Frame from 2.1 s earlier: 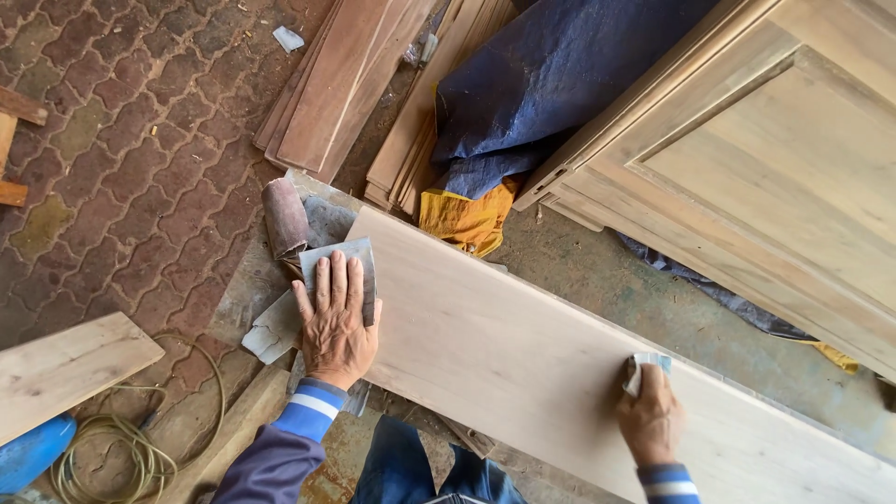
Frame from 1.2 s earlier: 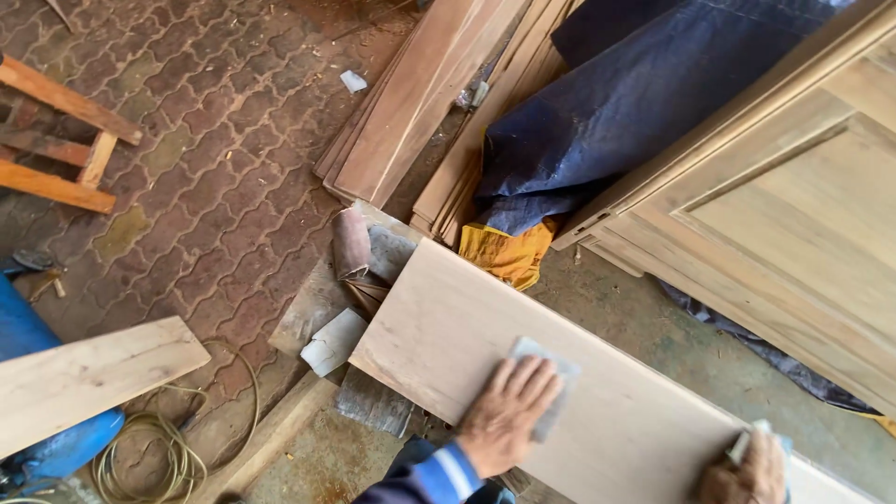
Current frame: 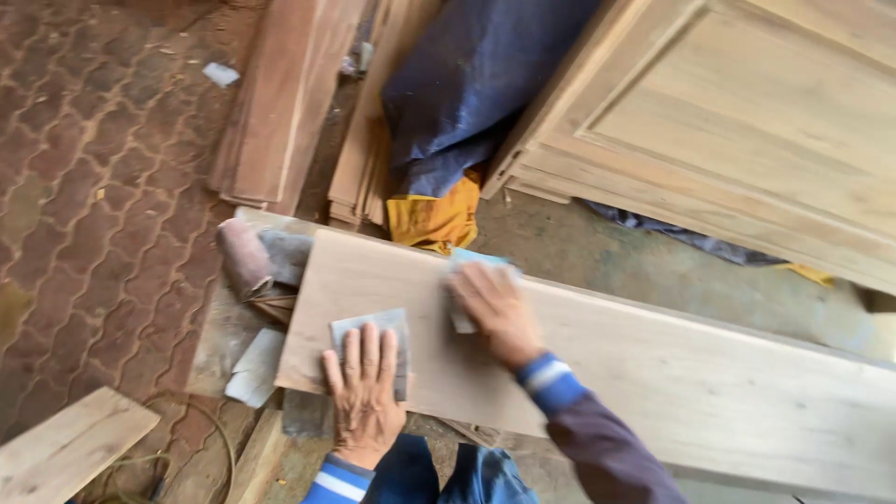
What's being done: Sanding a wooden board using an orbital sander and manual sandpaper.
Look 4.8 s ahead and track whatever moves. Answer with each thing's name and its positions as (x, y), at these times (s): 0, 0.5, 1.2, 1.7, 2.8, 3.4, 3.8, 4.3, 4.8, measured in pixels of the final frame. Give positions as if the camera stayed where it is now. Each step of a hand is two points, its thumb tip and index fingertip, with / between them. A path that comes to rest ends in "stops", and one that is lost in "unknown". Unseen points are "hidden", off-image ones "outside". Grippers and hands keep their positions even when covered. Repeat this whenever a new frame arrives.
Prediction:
grey sandpaper sheet: (371, 349) (514, 291) (498, 340) (489, 345) (499, 372) (296, 396) (216, 443) (196, 447) (197, 450)
folded blue sandpaper: (480, 284) (624, 304) (529, 284) (536, 280) (391, 281) (445, 350) (315, 304) (276, 318) (306, 361)
left hand: (411, 375)/(386, 331) (541, 327)/(527, 280) (532, 355)/(508, 320) (529, 356)/(500, 320) (527, 383)/(504, 352) (331, 401)/(294, 377) (229, 460)/(219, 424) (197, 474)/(213, 429) (196, 475)/(217, 432)
right hand: (484, 313)/(460, 277) (615, 328)/(611, 289) (545, 298)/(525, 260) (538, 301)/(522, 261) (394, 317)/(356, 282) (439, 385)/(401, 357) (331, 341)/(282, 317) (271, 354)/(245, 323) (316, 389)/(285, 372)

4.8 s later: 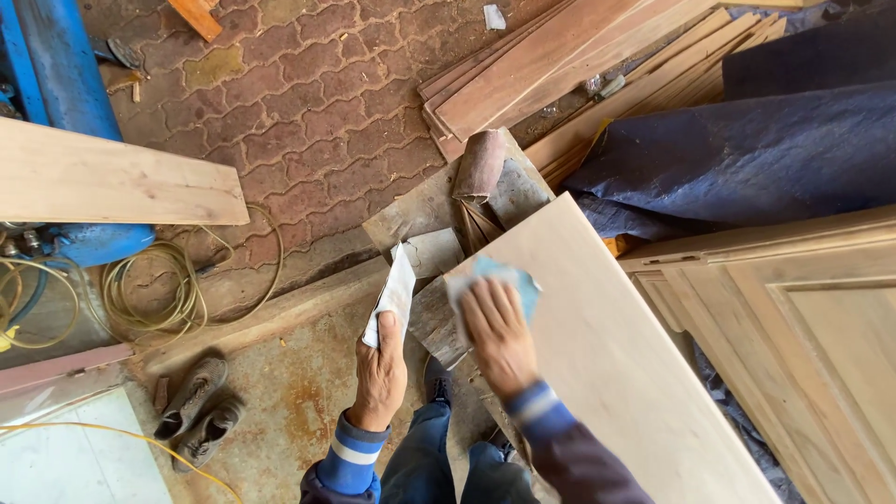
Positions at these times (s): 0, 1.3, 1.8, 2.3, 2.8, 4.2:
grey sandpaper sheet: (392, 295) (494, 278) outside (524, 303) (564, 317) (600, 283)
folded blue sandpaper: (491, 295) (608, 420) outside outside (595, 463) (586, 457)
left hand: (391, 315)/(404, 293) (523, 307)/(515, 258) outside (543, 337)/(547, 288) (545, 351)/(585, 326) (589, 311)/(611, 300)
right hand: (478, 321)/(473, 290) (601, 461)/(616, 430) outside outside (585, 494)/(610, 474) (561, 445)/(580, 431)

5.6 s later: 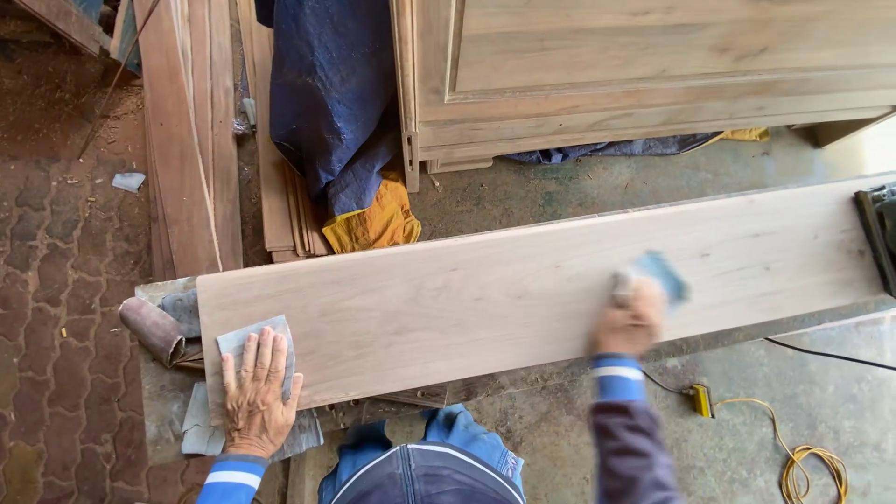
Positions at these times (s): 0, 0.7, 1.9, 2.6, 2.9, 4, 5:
grey sandpaper sheet: (258, 354) (310, 371) (345, 361) (389, 391) (364, 385) (373, 398) (359, 363)
folded blue sandpaper: (648, 284) (516, 258) (292, 284) (231, 313) (292, 316) (253, 339) (197, 362)
left hand: (301, 378)/(280, 336) (339, 396)/(325, 353) (361, 412)/(358, 364) (391, 409)/(400, 371) (372, 409)/(375, 363) (377, 409)/(382, 366) (373, 416)/(379, 388)
right hand: (611, 284)/(621, 283) (511, 293)/(508, 273) (292, 312)/(297, 307) (225, 343)/(227, 337) (287, 341)/(288, 336) (255, 363)/(259, 357) (200, 392)/(203, 382)

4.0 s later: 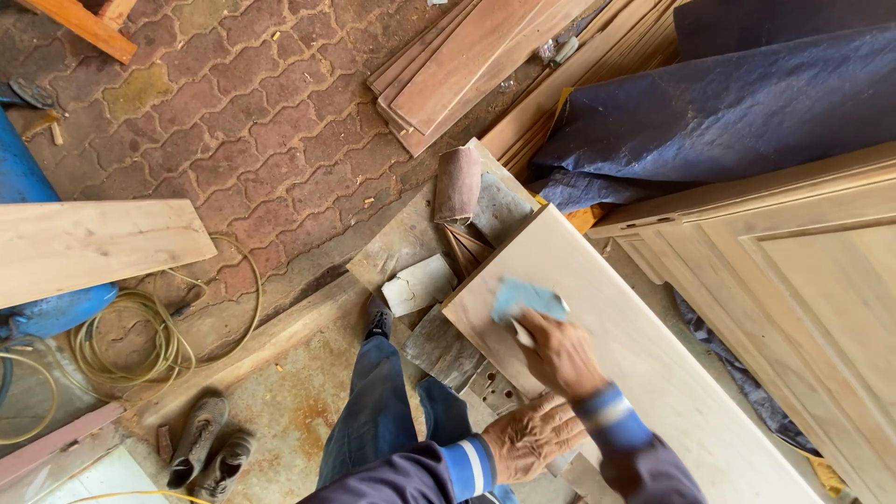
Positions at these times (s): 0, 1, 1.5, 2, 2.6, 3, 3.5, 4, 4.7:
grey sandpaper sheet: (560, 441) (577, 408) (434, 385) (408, 281) (435, 276) (416, 248) (415, 252) (398, 288) (442, 329)
folded blue sandpaper: (528, 308) (475, 278) (478, 306) (499, 353) (501, 373) (608, 456) (477, 312) (464, 262) (495, 229)
left hand: (562, 456)/(591, 428) (564, 464)/(576, 442) (427, 417)/(449, 377) (400, 306)/(412, 257) (427, 293)/(449, 251) (412, 271)/(428, 229) (409, 270)/(425, 231) (392, 321)/(406, 272) (433, 381)/(476, 348)
right hand: (514, 327)/(513, 322) (457, 304)/(460, 295) (459, 335)/(460, 326) (481, 375)/(475, 361) (481, 395)/(482, 374) (571, 461)/(581, 440) (476, 344)/(482, 307) (478, 302)/(479, 258) (493, 261)/(488, 224)

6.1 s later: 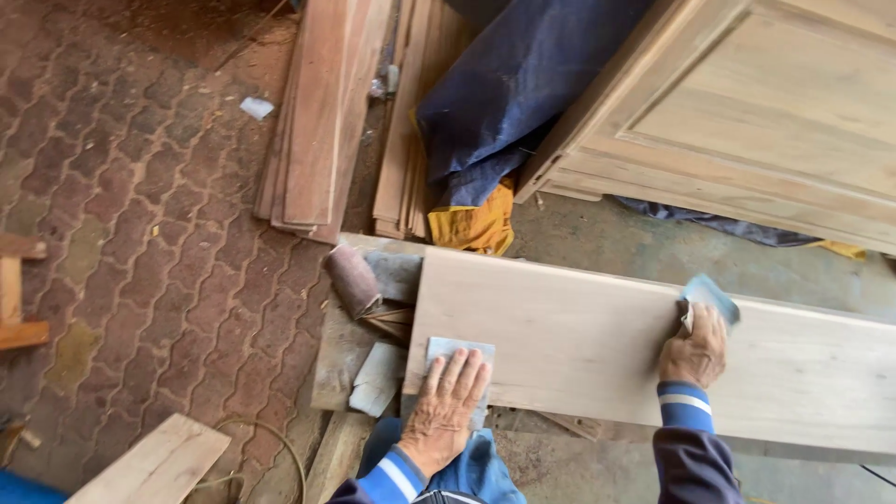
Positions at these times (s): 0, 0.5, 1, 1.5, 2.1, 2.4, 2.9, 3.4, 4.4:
grey sandpaper sheet: (459, 374) (450, 377) (377, 313) (364, 305) (382, 314) (435, 309) (602, 255) (542, 272) (705, 300)
folded blue sandpaper: (707, 304) (543, 296) (432, 321) (459, 354) (452, 382) (708, 382) (764, 339) (666, 306) (819, 302)
left hand: (460, 409)/(483, 362) (457, 415)/(473, 367) (382, 335)/(380, 296) (363, 327)/(376, 306) (387, 333)/(386, 291) (461, 343)/(453, 292) (626, 298)/(633, 249) (568, 300)/(560, 252) (728, 336)/(733, 290)
right hand: (666, 312)/(670, 295) (559, 331)/(534, 295) (457, 348)/(436, 316) (485, 393)/(466, 347) (461, 406)/(446, 376) (682, 391)/(682, 369) (753, 358)/(753, 332) (690, 325)/(681, 293) (805, 335)/(808, 303)

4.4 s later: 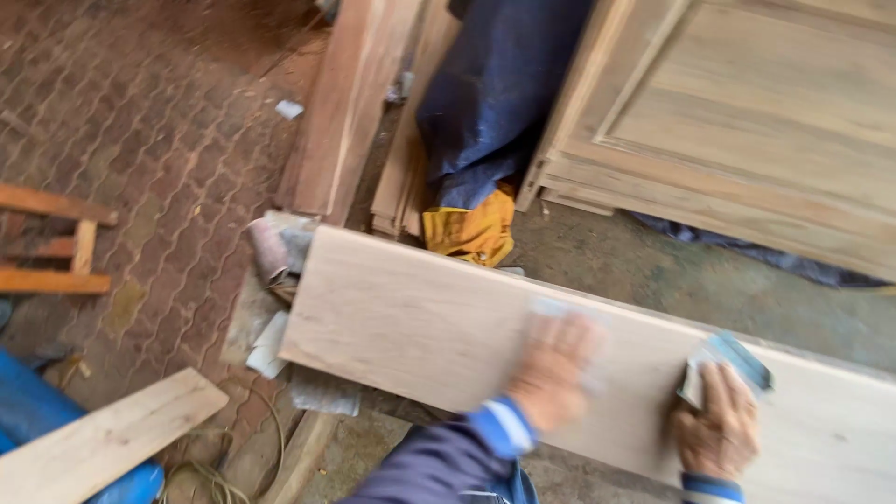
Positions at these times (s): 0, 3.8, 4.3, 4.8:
grey sandpaper sheet: (564, 337) (332, 344) (439, 395) (587, 404)
left hand: (585, 381)/(590, 332) (377, 330)/(333, 315) (483, 379)/(432, 361) (599, 398)/(554, 371)

